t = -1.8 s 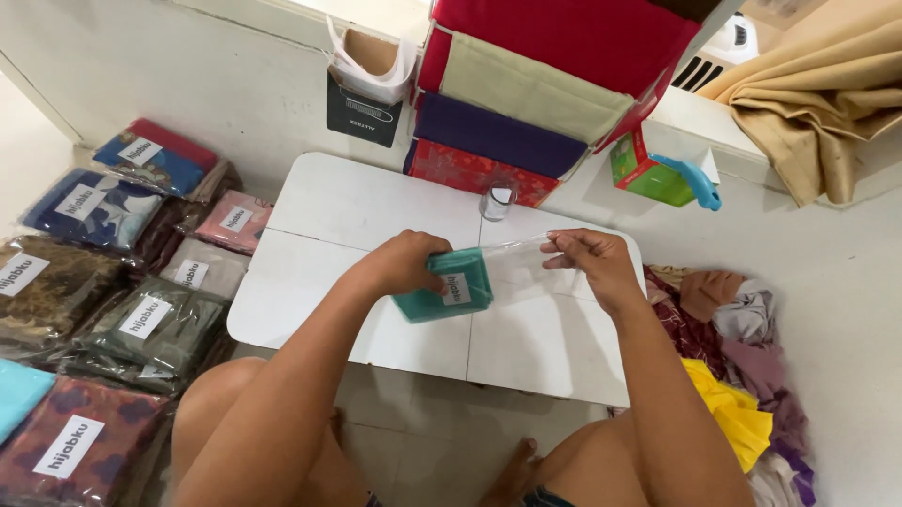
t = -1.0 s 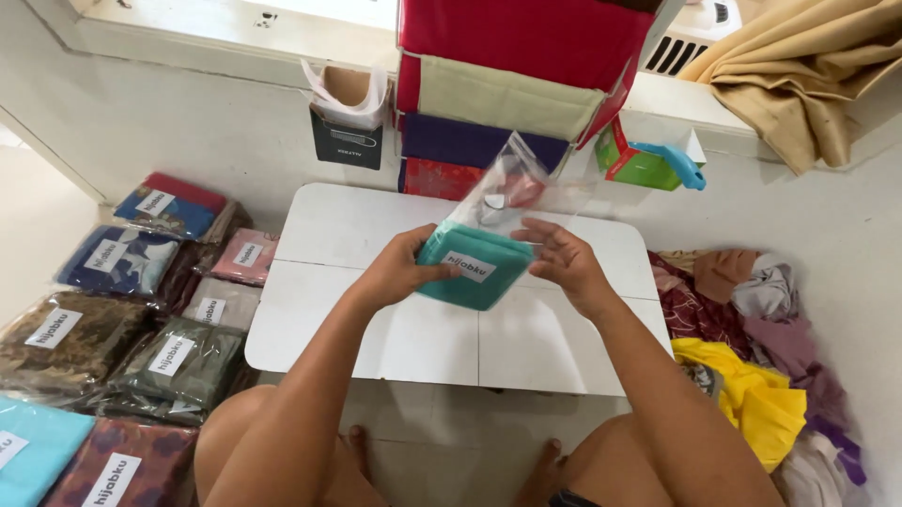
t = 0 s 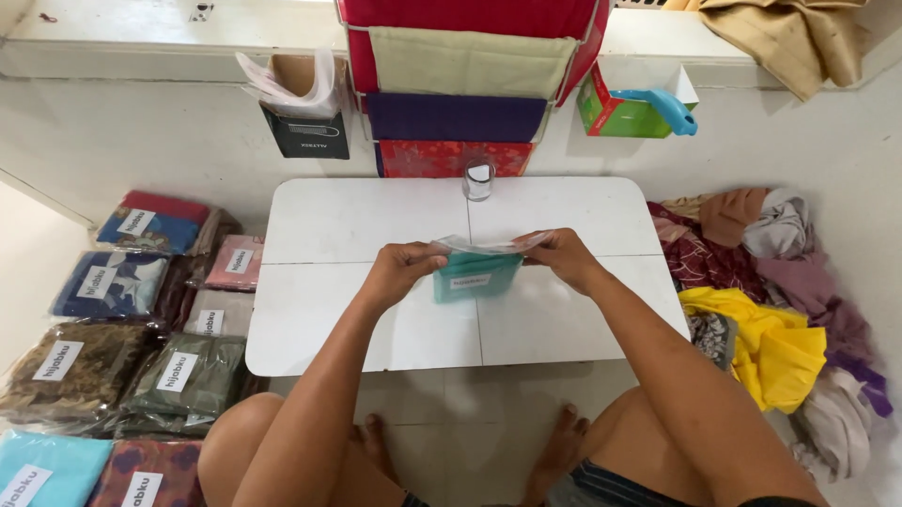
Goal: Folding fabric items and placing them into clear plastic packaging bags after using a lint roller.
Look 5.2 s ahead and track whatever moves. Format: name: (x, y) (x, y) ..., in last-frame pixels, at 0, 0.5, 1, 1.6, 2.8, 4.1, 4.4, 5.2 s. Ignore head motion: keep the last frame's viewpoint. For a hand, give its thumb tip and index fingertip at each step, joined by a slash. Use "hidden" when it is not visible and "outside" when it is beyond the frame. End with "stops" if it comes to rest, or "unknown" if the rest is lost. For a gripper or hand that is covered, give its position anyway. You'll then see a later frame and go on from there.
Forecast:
teal fabric in clear plastic bag: (475, 273) (477, 277) (482, 287) (483, 285) (468, 270) (467, 273) (471, 212) (176, 457)
left hand: (447, 262)/(448, 250) (440, 246)/(446, 250) (439, 258)/(425, 237) (458, 298)/(443, 255) (473, 294)/(456, 249) (453, 276)/(428, 252) (456, 209)/(440, 201) outside/(101, 494)
right hand: (517, 249)/(511, 242) (519, 244)/(513, 247) (525, 258)/(534, 239) (505, 304)/(514, 268) (473, 280)/(482, 244) (482, 269)/(497, 248) (499, 199)/(516, 181) (478, 285)/(474, 265)

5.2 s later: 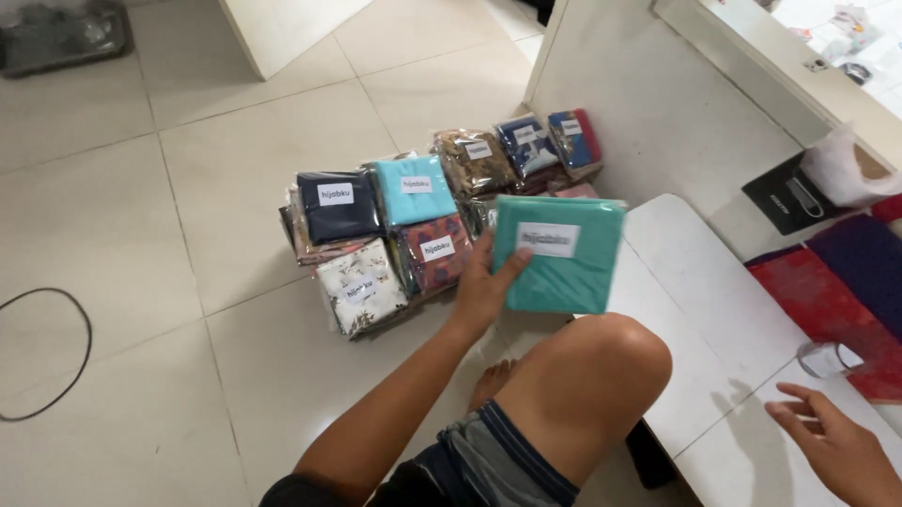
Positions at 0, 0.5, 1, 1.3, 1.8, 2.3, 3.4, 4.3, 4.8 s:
teal fabric in clear plastic bag: (558, 253) (370, 263) (367, 277) (367, 277) hidden hidden hidden hidden hidden
maroon and pink floral scarf: outside outside outside outside outside outside outside (876, 405) (766, 340)
left hand: (527, 250)/(519, 226) (356, 263)/(346, 259) (336, 288)/(311, 294) (403, 326)/(383, 317) (576, 292)/(573, 281) (635, 436)/(661, 421) (617, 403)/(649, 397) (805, 392)/(812, 315) (836, 291)/(804, 296)
right hand: (774, 406)/(779, 392) (725, 414)/(739, 402) (724, 424)/(737, 409) (730, 432)/(738, 413) (821, 435)/(820, 407) outside outside outside (837, 387)/(836, 384)

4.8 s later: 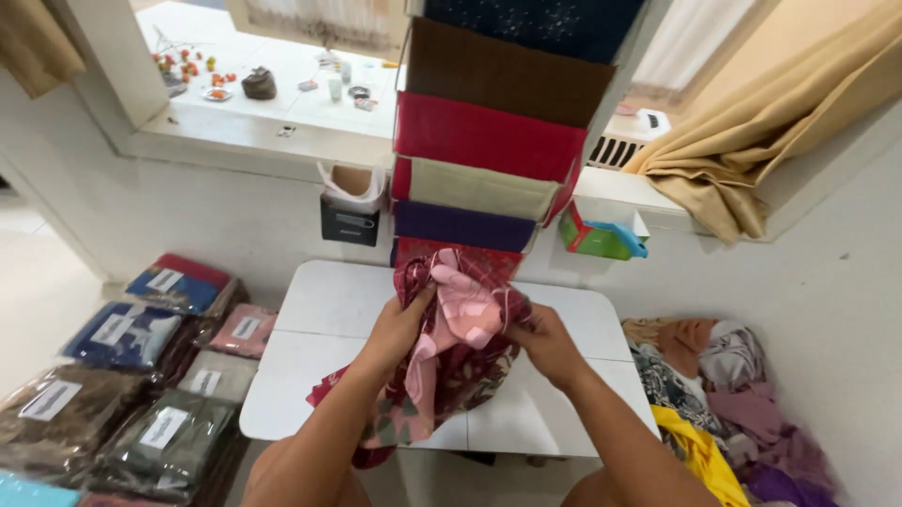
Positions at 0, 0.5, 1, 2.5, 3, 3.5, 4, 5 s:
maroon and pink floral scarf: (440, 345) (452, 362) (447, 360) (457, 371) (451, 341) (459, 382) (442, 353) (424, 352)
left hand: (438, 280)/(436, 286) (478, 341)/(476, 304) (400, 271)/(401, 269) (428, 312)/(432, 309) (366, 252)/(377, 252) (454, 343)/(464, 285) (406, 276)/(417, 266) (320, 250)/(329, 245)
right hand: (495, 323)/(494, 321) (506, 301)/(488, 311) (514, 313)/(521, 276) (544, 295)/(533, 262) (585, 274)/(572, 257) (516, 341)/(504, 341) (550, 285)/(542, 279) (535, 361)/(530, 353)

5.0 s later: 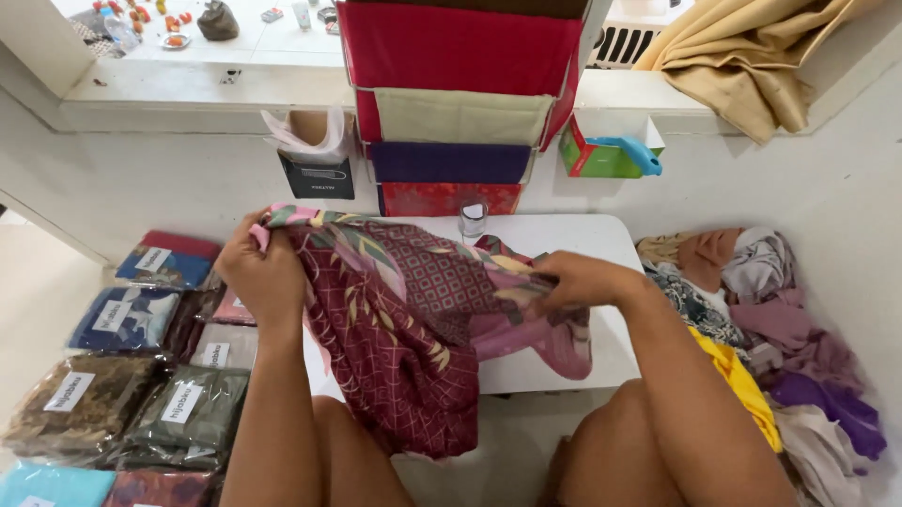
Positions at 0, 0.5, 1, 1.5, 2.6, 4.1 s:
maroon and pink floral scarf: (416, 317) (438, 306) (457, 313) (493, 335) (498, 325) (508, 321)
left hand: (279, 224)/(288, 218) (352, 253)/(336, 261) (284, 226)/(289, 248) (442, 232)/(445, 232) (396, 263)/(399, 273) (469, 265)/(463, 252)
right hand: (535, 313)/(531, 304) (588, 245)/(585, 252) (609, 274)/(609, 282) (472, 289)/(479, 293) (498, 286)/(494, 265) (496, 260)/(509, 209)

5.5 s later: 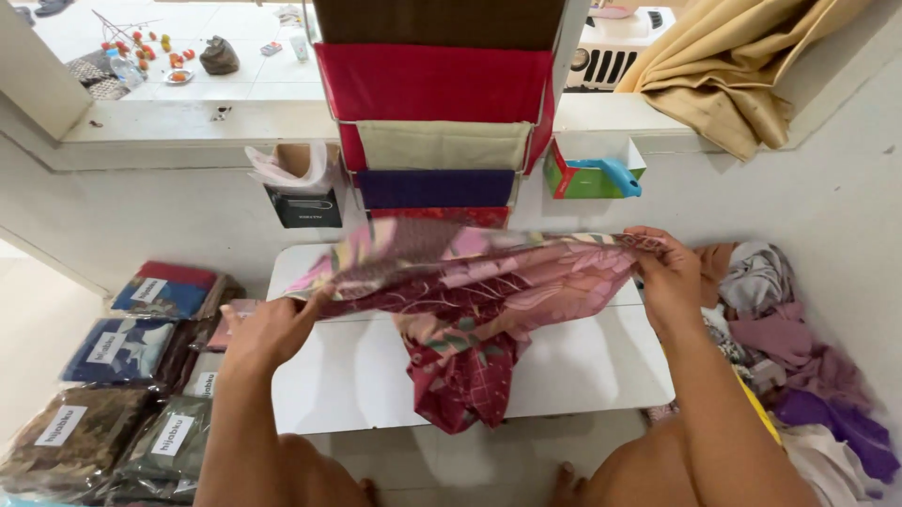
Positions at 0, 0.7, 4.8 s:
maroon and pink floral scarf: (465, 303) (422, 382) (393, 335)
left hand: (324, 292)/(301, 331) (311, 316)/(307, 353) (58, 309)/(52, 302)
right hand: (630, 246)/(628, 231) (503, 275)/(486, 271) (571, 296)/(581, 270)

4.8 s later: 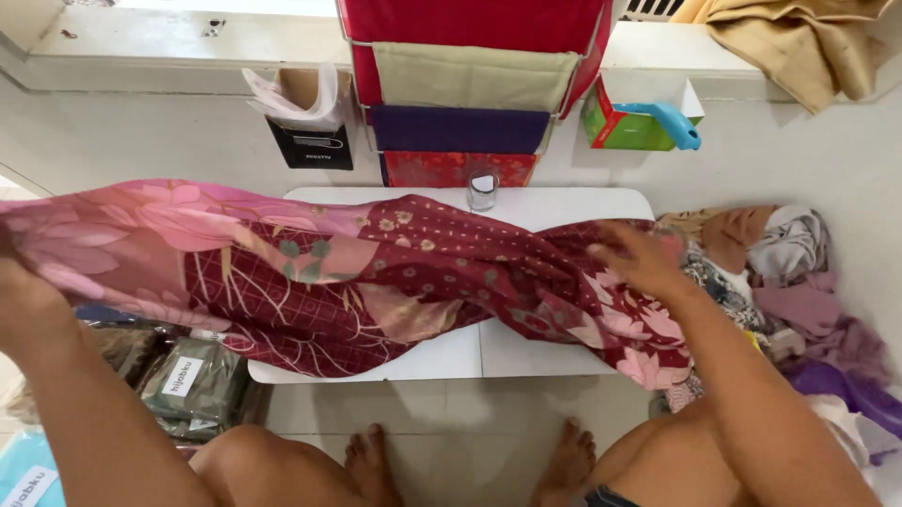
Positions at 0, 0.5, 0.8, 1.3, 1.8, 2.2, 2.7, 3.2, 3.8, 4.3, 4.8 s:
maroon and pink floral scarf: (402, 282) (495, 298) (504, 295) (503, 285) (500, 285) (499, 292) (504, 293) (491, 294) (486, 292) (472, 295) (472, 293)
left hand: (47, 245)/(39, 238) (398, 252)/(406, 239) (425, 261)/(425, 246) (426, 225)/(420, 233) (365, 200)/(371, 202) (294, 222)/(300, 217) (261, 260)/(270, 245) (208, 219)/(214, 216) (204, 244)/(202, 229) (78, 296)/(98, 258) outside/(4, 250)
right hand: (591, 247)/(603, 220) (453, 331)/(454, 223) (444, 257)/(439, 246) (431, 254)/(432, 250) (425, 251)/(415, 252) (398, 291)/(395, 284) (387, 294)/(402, 260) (390, 280)/(396, 287) (320, 328)/(339, 274) (332, 317)/(353, 273) (361, 261)/(355, 258)

